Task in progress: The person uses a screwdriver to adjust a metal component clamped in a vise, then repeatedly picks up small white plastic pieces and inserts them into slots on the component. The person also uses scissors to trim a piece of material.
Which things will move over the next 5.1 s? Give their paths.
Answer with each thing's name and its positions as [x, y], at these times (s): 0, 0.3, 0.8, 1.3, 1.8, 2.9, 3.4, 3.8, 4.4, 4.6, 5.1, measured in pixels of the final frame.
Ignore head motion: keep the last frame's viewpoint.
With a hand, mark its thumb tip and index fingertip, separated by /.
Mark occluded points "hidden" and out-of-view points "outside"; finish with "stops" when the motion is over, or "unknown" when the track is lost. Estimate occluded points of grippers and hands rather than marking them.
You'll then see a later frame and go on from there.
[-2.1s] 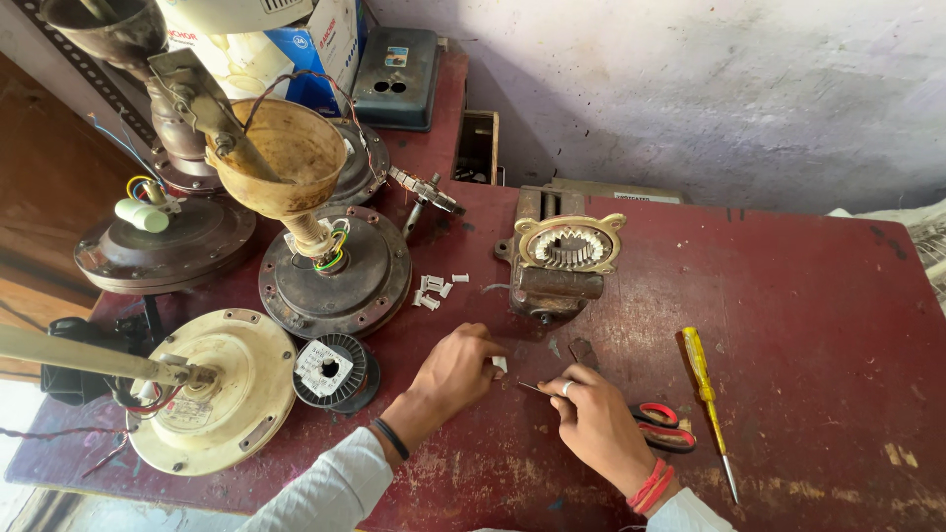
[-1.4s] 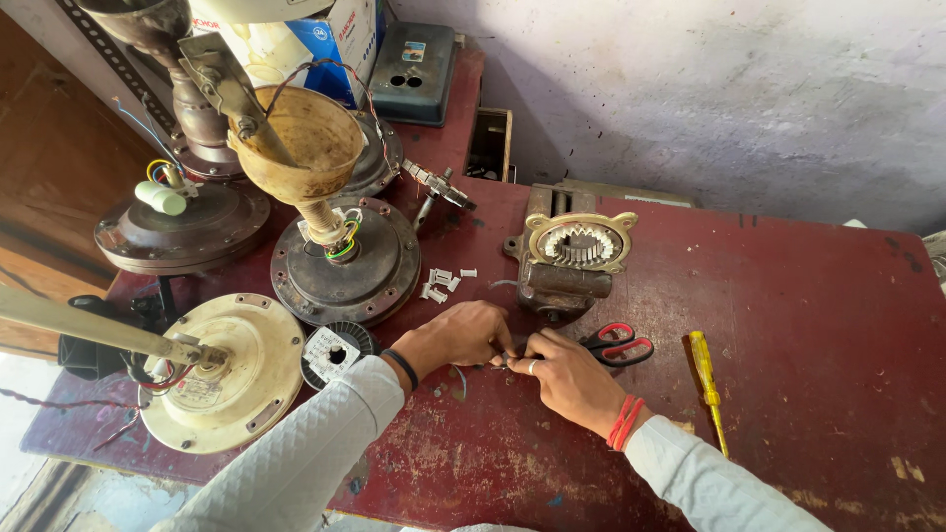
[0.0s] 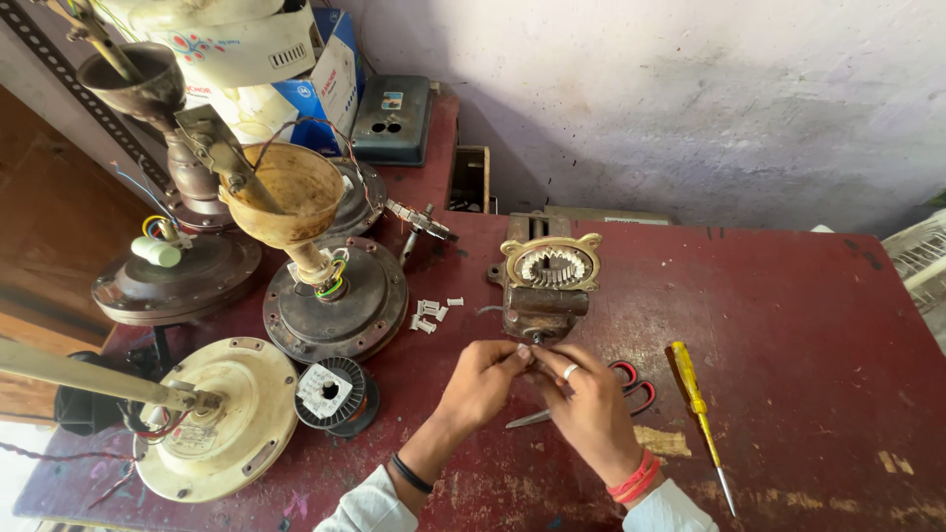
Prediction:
small white plastic piece: [528, 350] [546, 338] [543, 348] [542, 344] [539, 337] [534, 286] stops
left hand: [524, 351]/[532, 363] [528, 348]/[535, 345] [545, 353]/[554, 343] [539, 343]/[547, 334] [535, 338]/[544, 330] [526, 287]/[515, 258] [530, 285]/[518, 259] [530, 282]/[519, 262] [530, 282]/[520, 263] [528, 281]/[519, 264] [528, 289]/[521, 265]
right hand: [534, 378]/[532, 345] [557, 348]/[547, 340] [552, 353]/[540, 362] [544, 358]/[545, 338] [546, 354]/[544, 341] [540, 290]/[539, 292] [542, 290]/[540, 291] [540, 289]/[535, 288] [541, 283]/[530, 293] stops

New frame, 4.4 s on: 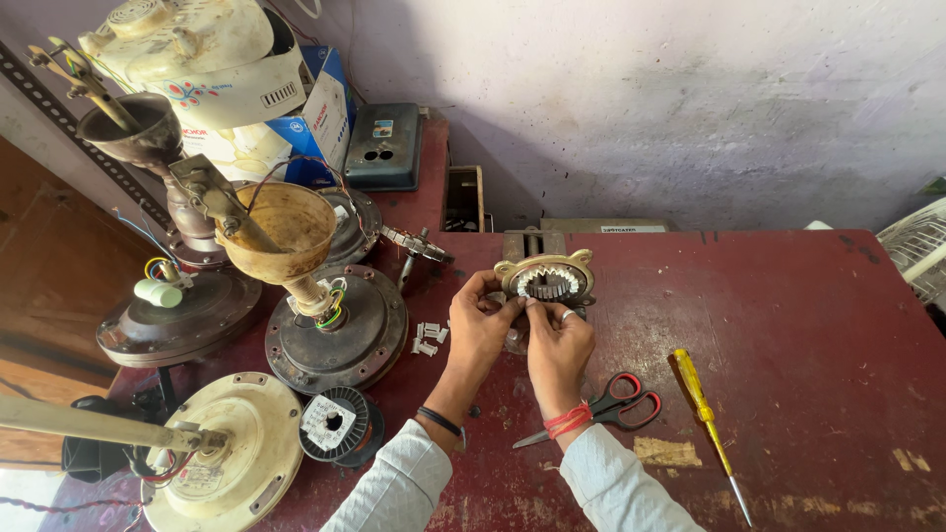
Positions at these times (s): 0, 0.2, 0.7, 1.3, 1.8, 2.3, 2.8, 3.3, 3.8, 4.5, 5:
left hand: [523, 298]/[512, 280] [521, 297]/[510, 281] [521, 305]/[513, 281] [525, 306]/[511, 282] [526, 302]/[514, 286] [526, 299]/[513, 283] [527, 302]/[522, 288] [534, 302]/[523, 255] [514, 302]/[501, 262] [481, 348]/[480, 322] [488, 347]/[482, 318]
right hand: [534, 298]/[524, 309] [531, 296]/[523, 310] [532, 296]/[523, 307] [535, 316]/[527, 307] [536, 318]/[526, 310] [535, 320]/[525, 313] [532, 323]/[522, 316] [529, 343]/[518, 342] [531, 365]/[525, 364] [529, 292]/[528, 283] [523, 299]/[526, 285]

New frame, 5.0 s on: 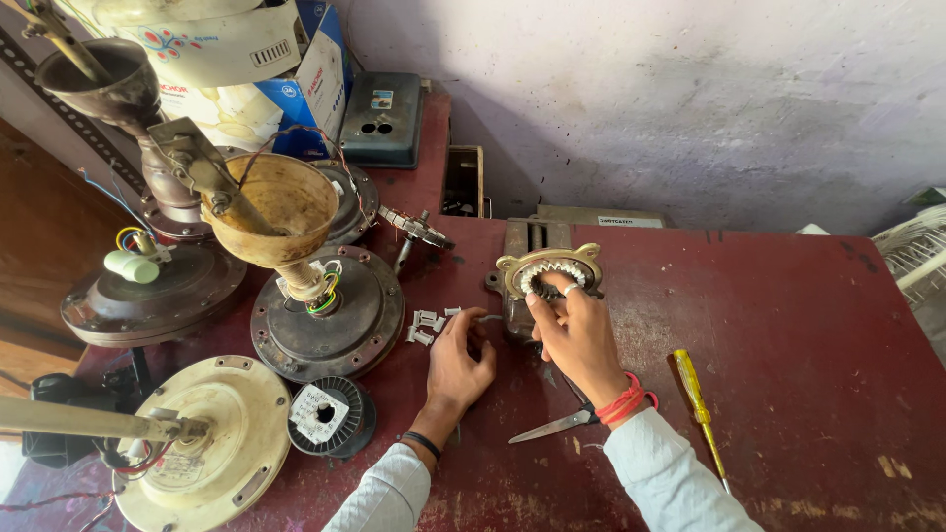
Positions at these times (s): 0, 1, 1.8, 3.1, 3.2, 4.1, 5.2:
red and black scissors: [588, 414] [598, 415] [627, 429] [632, 403] [630, 403] [631, 402] [640, 428]
left hand: [486, 344]/[482, 314] [467, 354]/[455, 303] [489, 367]/[491, 360] [512, 385]/[476, 351] [511, 383]/[479, 349] [523, 369]/[486, 347] [520, 372]/[491, 339]
right hand: [529, 299]/[532, 284] [568, 443]/[562, 414] [583, 420]/[578, 402] [569, 399]/[544, 372] [570, 399]/[542, 372] [574, 409]/[542, 368] [562, 412]/[549, 385]

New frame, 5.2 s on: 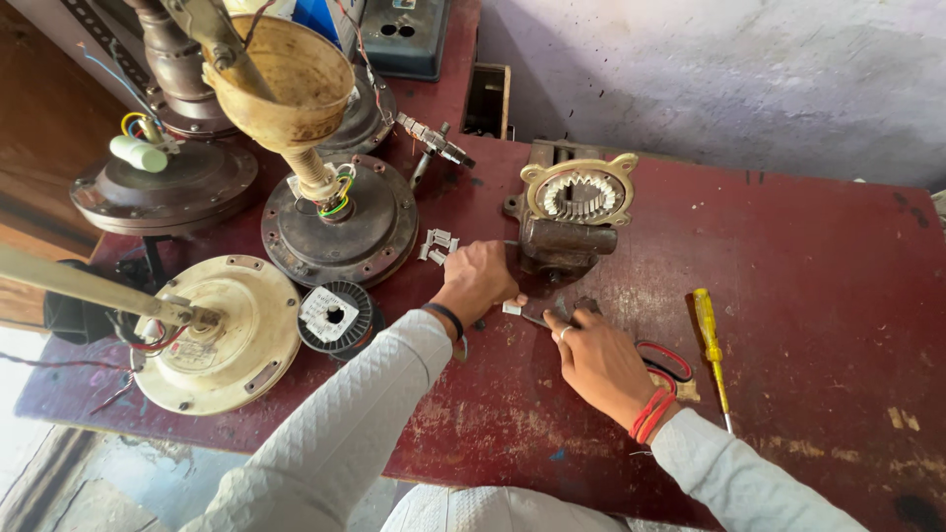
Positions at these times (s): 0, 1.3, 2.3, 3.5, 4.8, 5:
red and black scissors: [636, 356] [619, 346] [630, 340] [607, 372] [606, 391] [604, 394]
small white plastic piece: [513, 306] [519, 309] [515, 310] [497, 337] [511, 308] [509, 312]
left hand: [524, 302]/[498, 269] [520, 296]/[508, 261] [527, 302]/[501, 272] [508, 333]/[497, 296] [496, 308]/[486, 306] [505, 323]/[489, 309]
right hand: [561, 340]/[551, 315] [552, 342]/[528, 313] [547, 321]/[539, 310] [534, 362]/[517, 341] [534, 353]/[533, 346] [532, 349]/[536, 346]

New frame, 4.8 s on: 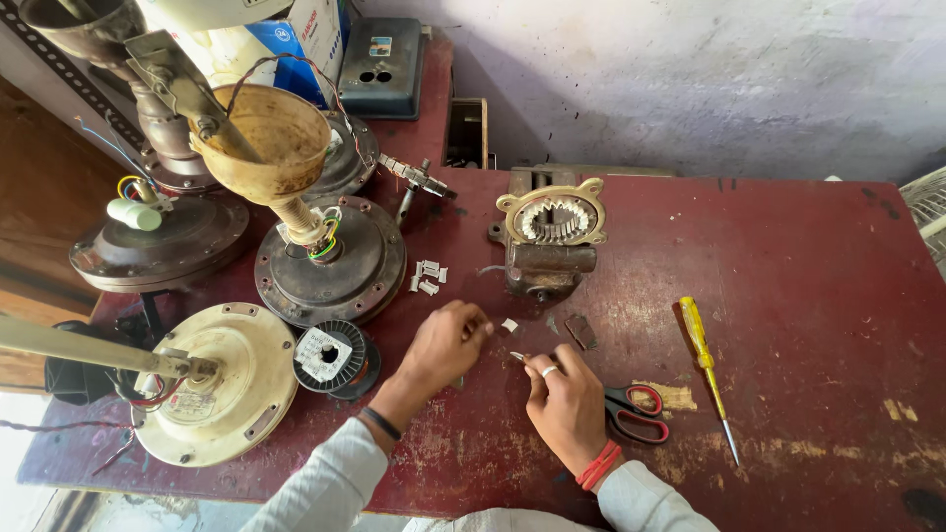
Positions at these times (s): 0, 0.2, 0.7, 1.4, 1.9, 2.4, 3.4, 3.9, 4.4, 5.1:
red and black scissors: [610, 402] [609, 404] [610, 404] [606, 390] [599, 341] [604, 344] [599, 326] [599, 326] [604, 332] [616, 347]
left hand: [493, 326]/[483, 325] [503, 341]/[486, 328] [488, 337]/[485, 319] [488, 328]/[502, 313] [488, 336]/[485, 328] [498, 337]/[488, 322] [498, 329]/[466, 305] [491, 308]/[478, 291] [509, 323]/[484, 297] [503, 341]/[484, 301]
right hand: [535, 369]/[533, 362] [533, 365]/[536, 361] [532, 363]/[536, 362] [521, 364]/[521, 356] [518, 347]/[512, 342] [524, 347]/[520, 345] [526, 347]/[520, 342] [539, 342]/[517, 334] [533, 347]/[520, 341] [536, 340]/[532, 339]

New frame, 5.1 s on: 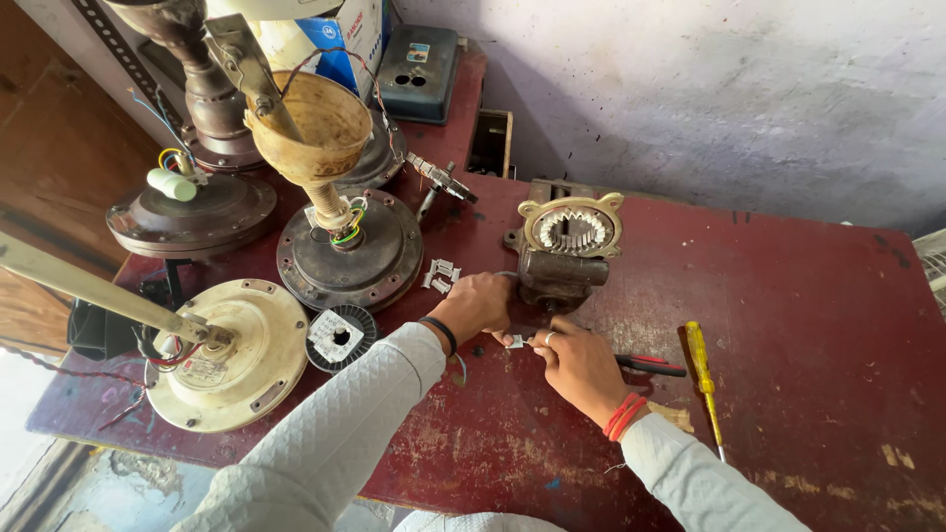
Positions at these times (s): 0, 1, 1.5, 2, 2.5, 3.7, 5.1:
red and black scissors: [619, 361] [620, 357] [616, 353] [613, 382] [613, 379] [624, 378] [576, 337]
small white plastic piece: [514, 341] [515, 341] [513, 338] [509, 355] [511, 349] hidden [490, 360]
left hand: [509, 345]/[493, 304] [525, 330]/[505, 296] [523, 328]/[505, 299] [520, 336]/[503, 314] [517, 360]/[491, 322] [509, 350]/[495, 305] [481, 353]/[487, 343]
right hand: [541, 346]/[538, 345] [547, 350]/[546, 350] [545, 344]/[540, 340] [538, 369]/[534, 362] [539, 360]/[542, 359] [538, 345]/[542, 345] [525, 362]/[506, 351]

